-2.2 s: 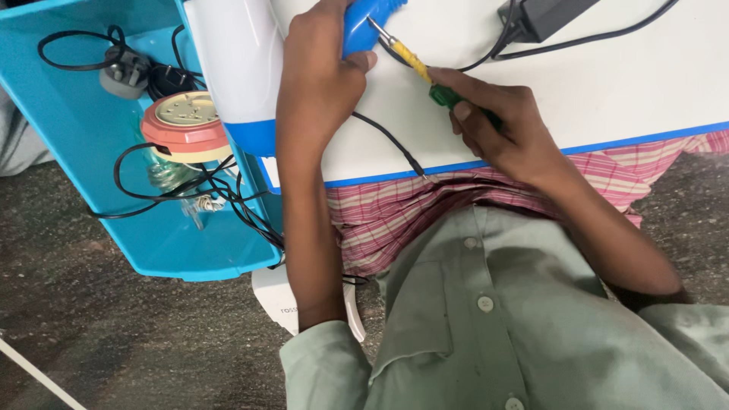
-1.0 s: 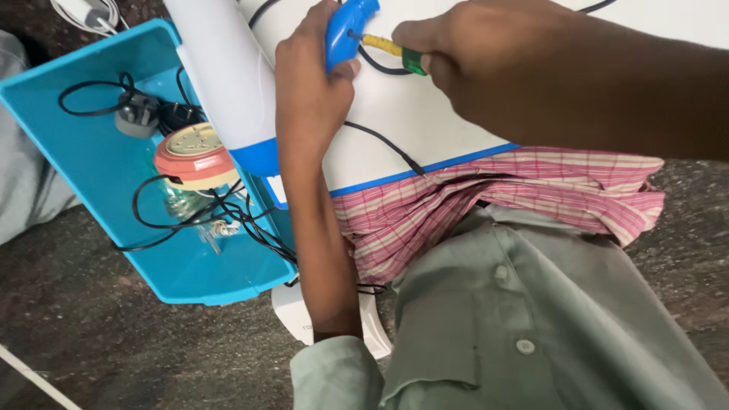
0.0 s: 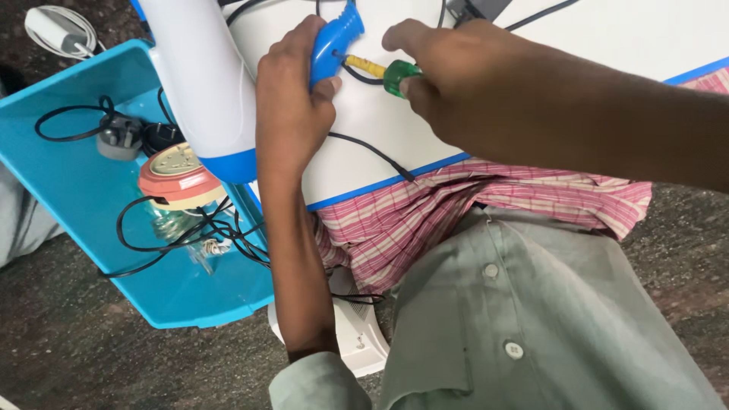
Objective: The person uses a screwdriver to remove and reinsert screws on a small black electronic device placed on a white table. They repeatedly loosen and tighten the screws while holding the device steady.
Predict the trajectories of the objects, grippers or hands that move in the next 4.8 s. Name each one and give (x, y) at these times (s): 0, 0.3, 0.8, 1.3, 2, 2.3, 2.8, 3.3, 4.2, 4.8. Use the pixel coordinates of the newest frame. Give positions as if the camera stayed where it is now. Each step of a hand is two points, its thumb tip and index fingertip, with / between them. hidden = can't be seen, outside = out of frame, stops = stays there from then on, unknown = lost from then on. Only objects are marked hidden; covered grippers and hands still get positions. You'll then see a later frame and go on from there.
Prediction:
green and yellow screwdriver: (396, 77) (409, 74) (449, 126) (416, 105) (374, 70) (378, 65) (434, 68) (624, 124) outside outside
blue and white hair dryer: (219, 85) (218, 84) (222, 82) (218, 84) (218, 90) (221, 91) (234, 99) (109, 120) outside outside
left hand: (328, 80)/(318, 18) (330, 82)/(322, 19) (334, 81)/(323, 24) (333, 79)/(321, 18) (338, 75)/(320, 42) (338, 76)/(323, 44) (337, 95)/(333, 43) (285, 72)/outside (529, 22)/outside (661, 57)/outside
right hand: (408, 93)/(391, 43) (445, 91)/(400, 56) (464, 150)/(436, 115) (433, 112)/(390, 90) (424, 99)/(440, 108) (433, 89)/(453, 104) (475, 79)/(426, 67) (609, 144)/(651, 102) outside outside

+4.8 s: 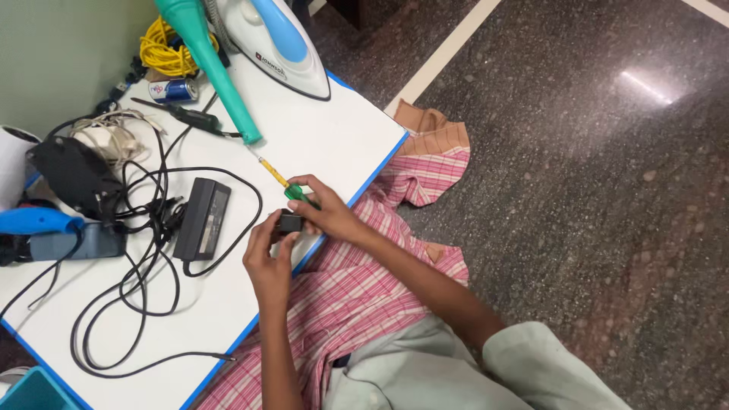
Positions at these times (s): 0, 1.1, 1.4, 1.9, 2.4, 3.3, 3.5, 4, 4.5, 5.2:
green and yellow screwdriver: (293, 191) (277, 204) (293, 229) (293, 246) (285, 239) (292, 224) (286, 215) (286, 217) (347, 208) (243, 180)
small black two-pin plug: (289, 222) (240, 225) (239, 219) (254, 217) (257, 211) (260, 207) (257, 207) (272, 208) (278, 201) (193, 149)
left hand: (291, 235)/(278, 211) (242, 236)/(221, 221) (236, 233)/(210, 217) (252, 230)/(229, 213) (254, 229)/(228, 206) (246, 227)/(225, 204) (249, 227)/(230, 206) (259, 225)/(239, 206) (256, 221)/(227, 205) (250, 223)/(247, 213)
right hand: (289, 206)/(286, 185) (293, 220)/(283, 195) (310, 237)/(300, 220) (311, 258)/(300, 244) (307, 253)/(292, 244) (311, 231)/(298, 221) (304, 221)/(298, 211) (297, 222)/(291, 213) (367, 210)/(354, 199) (256, 170)/(245, 179)

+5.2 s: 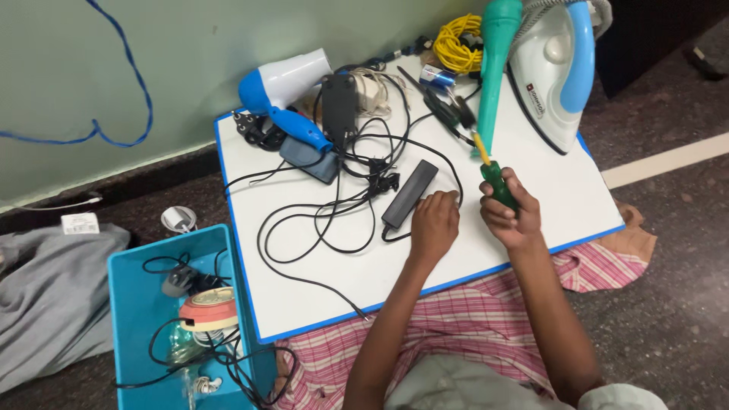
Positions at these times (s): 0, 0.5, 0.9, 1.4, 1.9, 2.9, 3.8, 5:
green and yellow screwdriver: (491, 171) (457, 200) (437, 210) (437, 218) (495, 327) (490, 209) (480, 255) (563, 219)
small black two-pin plug: (464, 114) (404, 139) (392, 168) (397, 174) (373, 155) stops
black rectangular power adapter: (410, 194) (410, 194) (409, 187) (415, 186) (400, 181) (417, 203) (425, 196) (432, 193)
left hand: (454, 204)/(457, 193) (448, 214)/(448, 203) (403, 222)/(373, 197) (407, 210)/(383, 189) (395, 209)/(372, 192) (426, 273)/(407, 230) (442, 261)/(403, 167) (458, 248)/(406, 166)
right hand: (509, 170)/(494, 171) (472, 214)/(475, 184) (445, 228)/(440, 205) (442, 239)/(436, 217) (498, 348)/(499, 326) (505, 241)/(507, 209) (511, 288)/(526, 283) (579, 245)/(567, 241)

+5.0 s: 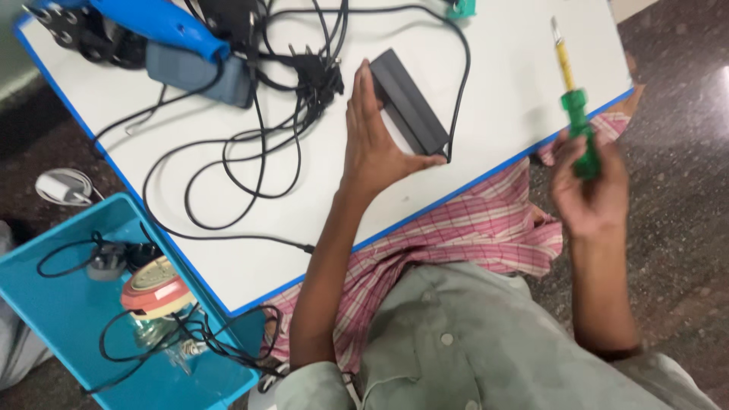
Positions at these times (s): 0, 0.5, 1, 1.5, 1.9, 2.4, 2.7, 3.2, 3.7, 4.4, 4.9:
green and yellow screwdriver: (574, 105) (466, 104) (664, 85) (640, 97) (546, 117) (565, 114) (565, 118) (571, 114) (579, 85) (508, 59) (497, 45)
black rectangular power adapter: (408, 102) (421, 91) (443, 81) (456, 74) (448, 75) (451, 75) (452, 74) (503, 61) stops
long green plastic wand: (461, 8) (461, 8) (461, 8) (461, 8) (461, 8) (461, 8) (461, 8) (461, 8) (461, 8) (461, 8) outside
left hand: (448, 165)/(367, 71) (442, 161)/(368, 56) (398, 129)/(395, 70) (439, 136)/(405, 75) (428, 118)/(402, 83) (425, 118)/(401, 85) (424, 118)/(400, 85) (430, 119)/(398, 78) (447, 4)/outside outside outside
right hand: (595, 136)/(578, 132) (501, 155)/(505, 111) (550, 149)/(571, 101) (588, 150)/(623, 127) (568, 160)/(575, 136) (586, 159)/(587, 134) (592, 165)/(587, 136) (595, 163)/(590, 135) (592, 124)/(593, 101) (527, 92)/(537, 63) (519, 75)/(515, 55)

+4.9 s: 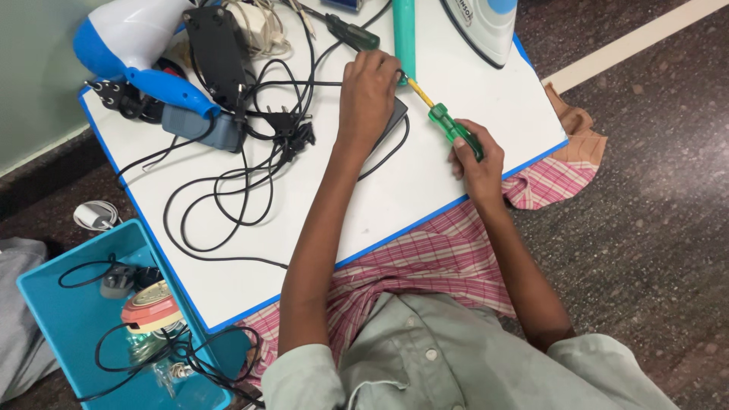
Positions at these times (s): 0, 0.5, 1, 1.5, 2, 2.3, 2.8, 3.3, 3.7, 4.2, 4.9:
green and yellow screwdriver: (439, 115) (423, 113) (424, 113) (417, 117) (421, 118) (423, 117) (426, 113) (420, 117) stops
long green plastic wand: (404, 34) (404, 33) (412, 39) (402, 30) (407, 32) (411, 38) (416, 44) (406, 46) stops
left hand: (398, 76)/(398, 68) (395, 86)/(398, 73) (406, 82)/(397, 90) (391, 67)/(389, 86) (401, 84)/(402, 75) (399, 91)/(403, 84) (405, 91)/(407, 85) (399, 79)/(400, 70) (406, 82)/(404, 75) (403, 85)/(405, 76) (403, 88)/(403, 81)
right hand: (457, 139)/(455, 122) (417, 128)/(414, 128) (429, 93)/(416, 118) (418, 108)/(404, 97) (417, 113)/(419, 81) (420, 109)/(420, 80) (423, 104)/(424, 79) (416, 114)/(416, 85) stops

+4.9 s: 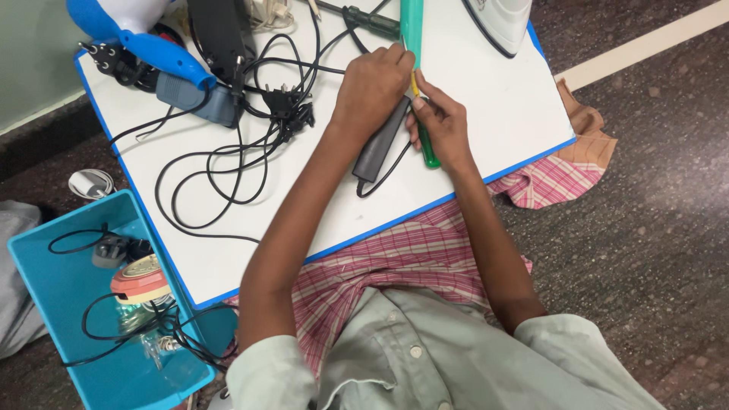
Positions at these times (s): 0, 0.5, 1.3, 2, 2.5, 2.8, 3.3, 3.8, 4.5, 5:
green and yellow screwdriver: (419, 109) (429, 105) (426, 131) (466, 222) (469, 184) (407, 164) (415, 87) (395, 114) (475, 143) (488, 155)
black rectangular power adapter: (380, 141) (380, 141) (380, 141) (380, 141) (380, 141) (380, 141) (381, 65) (368, 39) (349, 27) (349, 27)
long green plastic wand: (411, 27) (415, 28) (415, 28) outside (391, 27) stops
blue-gray power adapter: (197, 99) (197, 99) (197, 99) (197, 99) (197, 99) (197, 99) (197, 99) (197, 99) (192, 89) (247, 115)
left hand: (403, 74)/(403, 67) (355, 72)/(352, 68) (291, 213)/(285, 226) (422, 46)/(425, 17) (411, 180)/(379, 144) (354, 222)/(336, 199) (140, 326)/(115, 322) (219, 144)/(212, 112) (241, 121)/(246, 97) (239, 124)/(237, 88)
right hand: (416, 100)/(415, 72) (439, 93)/(432, 69) (431, 144)/(427, 117) (468, 237)/(463, 211) (445, 190)/(458, 171) (380, 178)/(404, 135) (393, 97)/(407, 77) (383, 120)/(386, 91) (457, 146)/(467, 125) (472, 147)/(481, 127)

